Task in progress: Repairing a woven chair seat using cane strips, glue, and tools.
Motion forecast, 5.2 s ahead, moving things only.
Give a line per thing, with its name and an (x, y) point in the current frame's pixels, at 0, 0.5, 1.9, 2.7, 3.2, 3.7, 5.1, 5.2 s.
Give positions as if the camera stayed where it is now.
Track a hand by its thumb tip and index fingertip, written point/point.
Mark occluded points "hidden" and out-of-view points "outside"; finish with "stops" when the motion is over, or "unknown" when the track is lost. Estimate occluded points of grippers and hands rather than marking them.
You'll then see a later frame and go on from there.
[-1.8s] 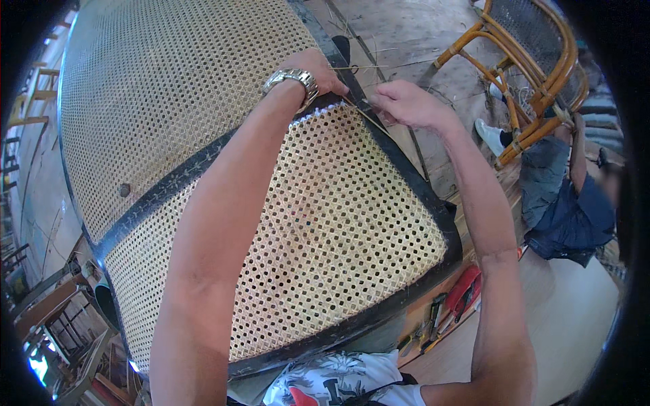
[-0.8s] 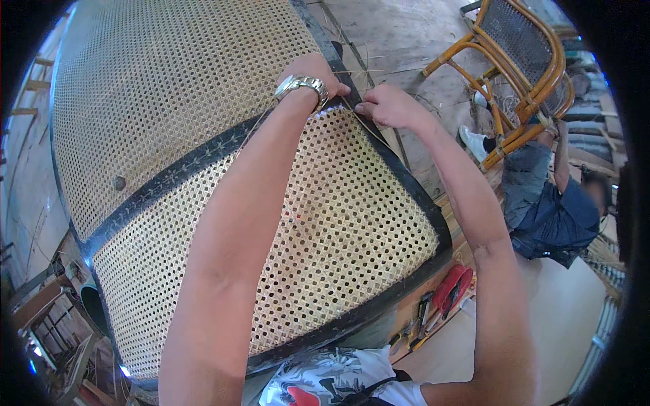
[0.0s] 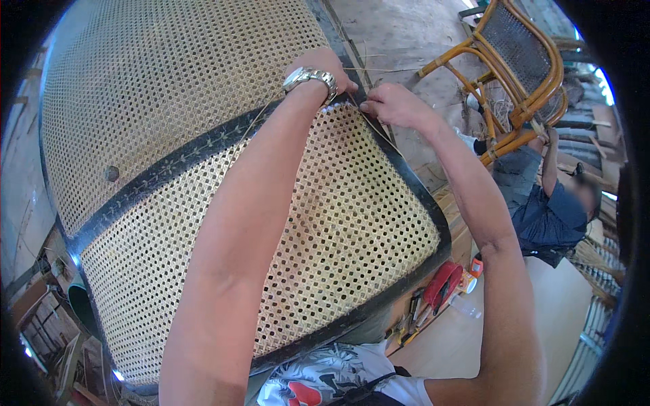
metal claw hammer: (411, 311) (411, 311) (411, 311) (411, 311) (411, 311) (407, 295) (379, 112) (381, 108)
long thin cane strip: (256, 120) (259, 119) (202, 238) hidden hidden hidden (314, 103) (311, 106)
left hand: (352, 87)/(330, 79) (355, 87)/(332, 79) (53, 302)/(57, 302) (84, 338)/(76, 335) (30, 241)/(26, 220) (17, 245)/(11, 218) (315, 118)/(296, 139) (311, 117)/(293, 138)
right hand: (362, 108)/(373, 110) (363, 105)/(380, 115) (466, 178)/(457, 180) (424, 282)/(416, 282) (391, 312)/(391, 310) (410, 303)/(412, 295) (400, 120)/(401, 125) (404, 118)/(404, 121)

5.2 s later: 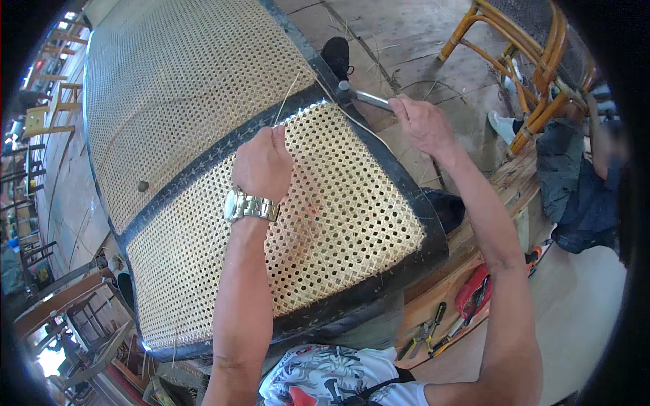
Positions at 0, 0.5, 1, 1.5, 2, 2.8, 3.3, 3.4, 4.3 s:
metal claw hammer: (368, 98) (366, 96) (365, 99) (447, 289) (415, 307) (407, 318) stops
long thin cane strip: (280, 114) (276, 115) (276, 116) (211, 107) outside hidden hidden hidden hidden
left hand: (279, 123)/(273, 144) (279, 124)/(272, 145) (279, 127)/(271, 148) (272, 139)/(286, 145) outside outside (94, 325)/(90, 313) (96, 327)/(92, 314) (124, 286)/(123, 274)
right hand: (393, 103)/(400, 107) (391, 103)/(395, 105) (388, 105)/(398, 111) (446, 302)/(444, 302) (417, 318)/(420, 318) (447, 317)/(450, 319) (448, 326)/(450, 325) (444, 326)/(447, 325) (441, 322)/(445, 318)

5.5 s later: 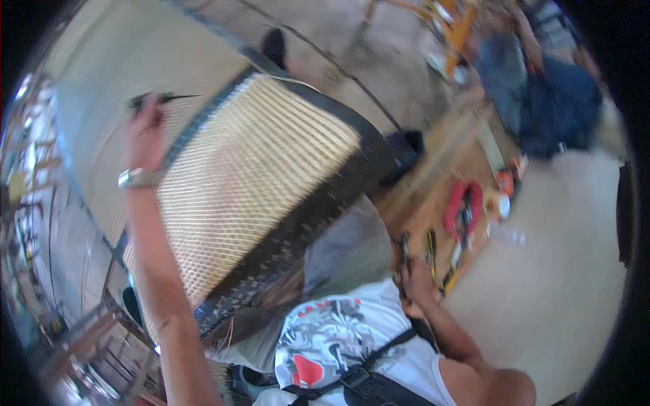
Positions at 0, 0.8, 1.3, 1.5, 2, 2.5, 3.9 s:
metal claw hammer: (404, 259) (437, 113) (368, 68) (301, 42) (274, 36) (318, 48) (302, 36)
awl with dark handle: (157, 99) (246, 60) (254, 56) (257, 57) (266, 53) (267, 53) (275, 57)
long thin cane strip: hidden (231, 46) (244, 41) (245, 41) (258, 26) (261, 31) (263, 37)
left hand: (153, 104)/(158, 100) (262, 61)/(251, 62) (267, 66)/(259, 59) (267, 62)/(262, 56) (276, 65)/(271, 58) (274, 62)/(272, 48) (286, 65)/(274, 58)
right hand: (403, 268)/(410, 257) (443, 136)/(436, 146) (390, 94)/(388, 89) (336, 63)/(329, 42) (303, 38)/(296, 23) (346, 78)/(342, 57) (331, 61)/(326, 41)

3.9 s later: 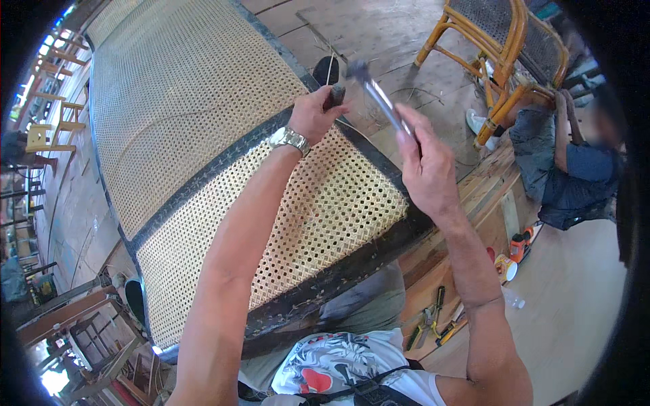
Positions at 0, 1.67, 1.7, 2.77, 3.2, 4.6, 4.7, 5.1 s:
metal claw hammer: (382, 100) (417, 133) (412, 129) (441, 281) (412, 315) stops
awl with dark handle: (335, 96) (330, 91) (335, 92) (331, 94) (306, 101) hidden hidden hidden
long thin cane strip: (329, 73) (325, 71) (333, 72) (311, 74) (288, 79) hidden hidden (185, 315)
left hand: (347, 109)/(335, 99) (349, 103)/(334, 88) (352, 105)/(339, 90) (345, 98)/(325, 90) (346, 125)/(326, 106) (165, 305)/(160, 297) (169, 305)/(165, 298) (172, 210)/(172, 203)
right hand: (402, 134)/(401, 112) (440, 165)/(437, 143) (435, 158)/(432, 137) (440, 296)/(441, 296) (426, 313)/(429, 305) (381, 231)/(378, 223) (385, 238)/(381, 229) (391, 242)/(388, 231)

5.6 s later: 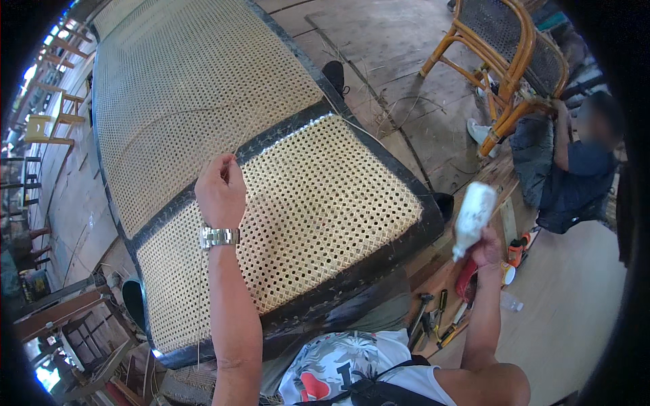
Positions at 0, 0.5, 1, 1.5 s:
white glue bottle: (473, 216) (403, 84) (369, 83) (363, 83)
right hand: (482, 230)/(469, 208) (409, 97)/(404, 76) (362, 93)/(367, 71) (355, 97)/(362, 70)

